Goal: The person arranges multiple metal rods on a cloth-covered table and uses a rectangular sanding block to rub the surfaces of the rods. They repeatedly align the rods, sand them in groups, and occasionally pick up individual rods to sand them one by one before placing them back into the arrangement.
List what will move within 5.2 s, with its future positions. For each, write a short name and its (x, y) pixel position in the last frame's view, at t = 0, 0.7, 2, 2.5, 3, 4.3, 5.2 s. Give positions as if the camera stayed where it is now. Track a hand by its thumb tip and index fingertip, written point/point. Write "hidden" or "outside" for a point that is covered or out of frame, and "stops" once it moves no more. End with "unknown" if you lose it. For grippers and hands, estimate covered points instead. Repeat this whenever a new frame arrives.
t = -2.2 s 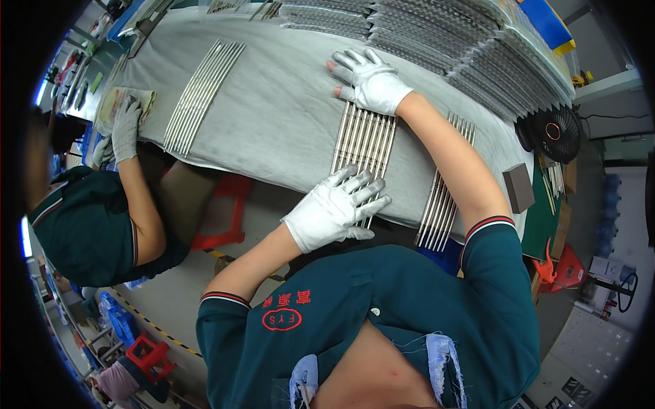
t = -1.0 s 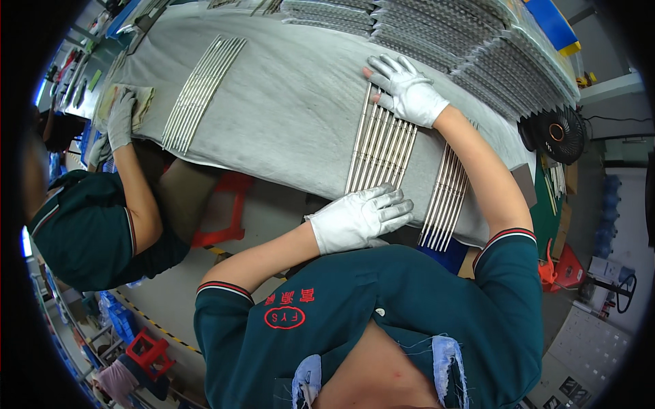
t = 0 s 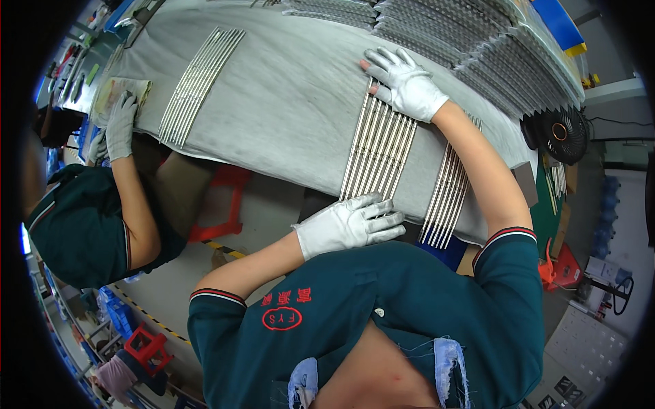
bunch of metal rods: (379, 154) (357, 147) (416, 154) (413, 154) (387, 146) stops
bunch of metal rods: (451, 184) (451, 184) (467, 180) (456, 174) (433, 162) stops
brown rectangular sanding block: (525, 183) (525, 183) (525, 183) (525, 183) (525, 183) (535, 169) (453, 141)
left hand: (371, 242)/(403, 224) (353, 239)/(372, 211) (430, 220)/(444, 177) (410, 202)/(420, 160) (374, 195)/(370, 138) (391, 232)/(414, 195) (400, 251)/(414, 216)
right hand: (368, 89)/(362, 62) (338, 80)/(333, 53) (438, 236)/(443, 196) (423, 233)/(422, 191) (415, 228)/(419, 183) (518, 185)/(541, 162) (455, 166)/(443, 141)

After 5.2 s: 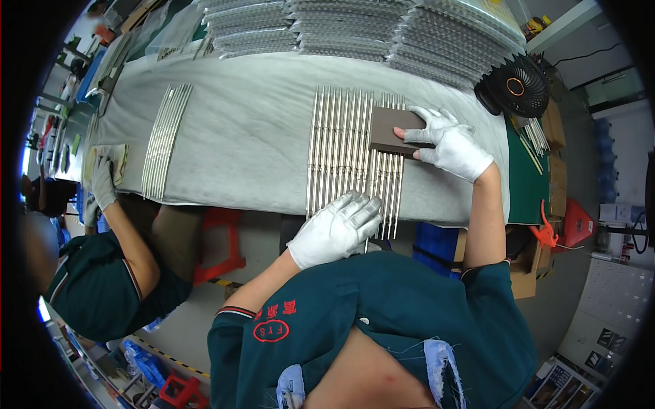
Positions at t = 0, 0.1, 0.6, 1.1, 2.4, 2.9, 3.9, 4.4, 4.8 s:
bunch of metal rods: (335, 156) (336, 158) (336, 158) (334, 159) (334, 158) (336, 156) (348, 155) stops
bunch of metal rods: (382, 161) (383, 162) (383, 161) (382, 161) (380, 161) (382, 159) (394, 159) stops
brown rectangular sanding block: (398, 132) (369, 133) (399, 131) (394, 129) (478, 143) stops
left hand: (373, 253)/(378, 216) (375, 253)/(380, 215) (376, 252)/(380, 214) (380, 251)/(384, 214) (375, 247)/(379, 199) (359, 229)/(349, 183) (362, 227)/(358, 168) (374, 229)/(373, 169) (370, 228)/(367, 170)
right hand: (409, 156)/(391, 134) (391, 158)/(371, 137) (408, 156)/(390, 133) (412, 155)/(394, 130) (476, 164)/(485, 130) (355, 225)/(353, 168) (372, 233)/(368, 178) (386, 235)/(380, 182) (380, 233)/(375, 181)

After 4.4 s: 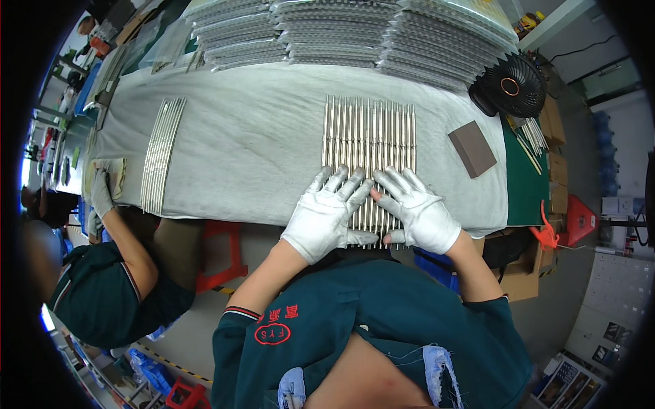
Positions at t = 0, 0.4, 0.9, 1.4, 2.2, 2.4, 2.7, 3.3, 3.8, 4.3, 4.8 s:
bunch of metal rods: (347, 165) (346, 164) (321, 164) (340, 164) (328, 164) (340, 164) (343, 163) (312, 164) (335, 164) (321, 162) (313, 163)
bunch of metal rods: (393, 168) (392, 168) (368, 166) (387, 167) (373, 166) (385, 167) (395, 167) (409, 169) (410, 168) (382, 165) (362, 164)
left hand: (370, 237)/(367, 178) (366, 237)/(361, 179) (332, 209)/(314, 154) (373, 214)/(359, 155) (349, 209)/(329, 153) (373, 217)/(359, 159) (373, 220)/(369, 163) (326, 208)/(313, 156) (369, 224)/(361, 167) (339, 223)/(326, 168) (332, 224)/(313, 168)
right hand: (382, 243)/(374, 190) (376, 242)/(370, 190) (332, 225)/(325, 168) (373, 224)/(367, 173) (345, 222)/(339, 173) (370, 229)/(365, 180) (389, 229)/(387, 181) (362, 240)/(355, 187) (396, 240)/(390, 188) (347, 247)/(337, 191) (344, 241)/(335, 187)

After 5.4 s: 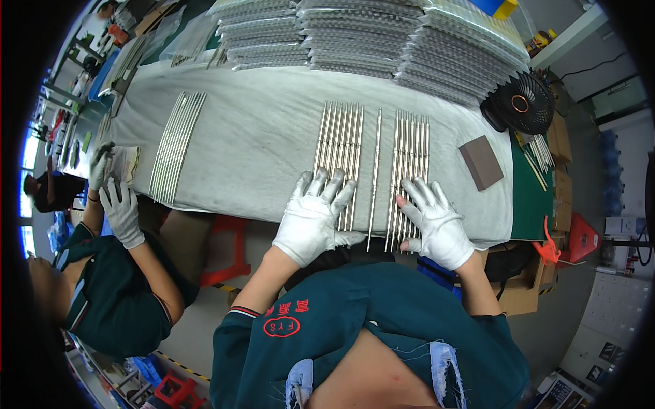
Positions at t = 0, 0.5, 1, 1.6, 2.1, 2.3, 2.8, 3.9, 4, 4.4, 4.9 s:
bunch of metal rods: (410, 176) (410, 177) (385, 173) (412, 177) (381, 175) (374, 171) (375, 172) (397, 176) (394, 175) (376, 174) (394, 179)
left hand: (357, 239)/(351, 180) (369, 249)/(369, 190) (340, 242)/(334, 186) (372, 257)/(377, 197) (342, 248)/(340, 193) (342, 246)/(340, 190) (344, 247)/(341, 191) (396, 271)/(419, 234) (392, 271)/(415, 234) (370, 270)/(390, 228) (391, 269)/(419, 238)
right hand: (398, 250)/(399, 198) (387, 258)/(385, 204) (351, 255)/(341, 202) (398, 259)/(393, 208) (377, 205)/(375, 154) (379, 135)/(384, 101) (342, 128)/(340, 97) (388, 126)/(384, 97) (382, 125)/(378, 97) (352, 120)/(351, 92) (383, 125)/(379, 97)

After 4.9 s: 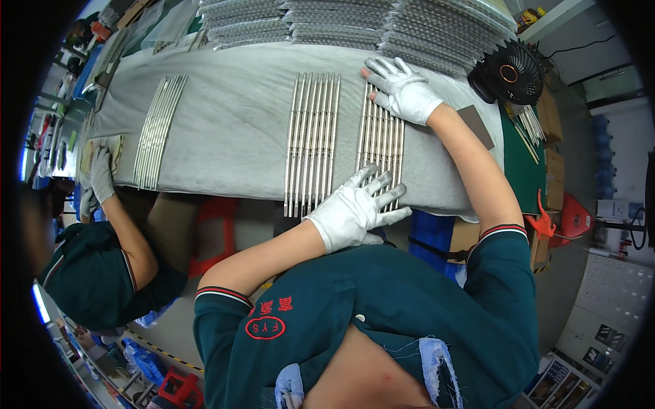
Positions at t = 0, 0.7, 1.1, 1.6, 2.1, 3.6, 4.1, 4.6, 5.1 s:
bunch of metal rods: (311, 141) (311, 141) (314, 142) (329, 146) (328, 145) (348, 142) stops
bunch of metal rods: (381, 148) (382, 146) (399, 154) stops
brown rectangular sanding block: (476, 128) (476, 128) (476, 128) (476, 128) (476, 128) (476, 128) (467, 128) (493, 132) (459, 142)
left hand: (381, 243)/(408, 210) (380, 247)/(409, 215) (339, 235)/(348, 186) (351, 239)/(367, 195) (347, 237)/(360, 195) (360, 231)/(364, 170) (346, 202)/(337, 148) (358, 212)/(358, 158) (380, 220)/(391, 183)
right hand: (368, 96)/(364, 70) (374, 96)/(369, 68) (320, 85)/(315, 57) (313, 90)/(309, 65) (312, 89)/(308, 63) (344, 98)/(337, 66) (442, 131)/(454, 96) (479, 134)/(491, 106) (454, 165)/(475, 130)

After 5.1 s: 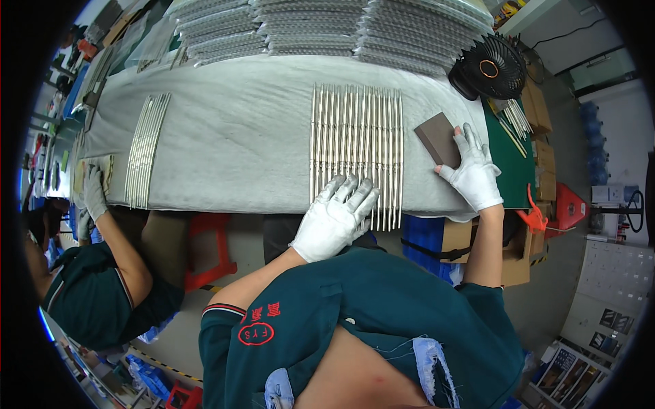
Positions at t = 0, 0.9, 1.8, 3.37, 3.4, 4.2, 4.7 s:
brown rectangular sanding block: (441, 142) (372, 129) (379, 120) (370, 127) (379, 127) (476, 145) (477, 145)
left hand: (366, 226)/(374, 189) (377, 245)/(380, 207) (378, 243)/(378, 205) (379, 242)/(377, 205) (379, 242)/(377, 205) (379, 246)/(381, 193) (377, 237)/(373, 191)
right hand: (438, 165)/(458, 128) (399, 158)/(381, 134) (402, 144)/(380, 122) (395, 153)/(372, 133) (402, 152)/(380, 130) (474, 168)/(488, 130) (373, 237)/(368, 170)

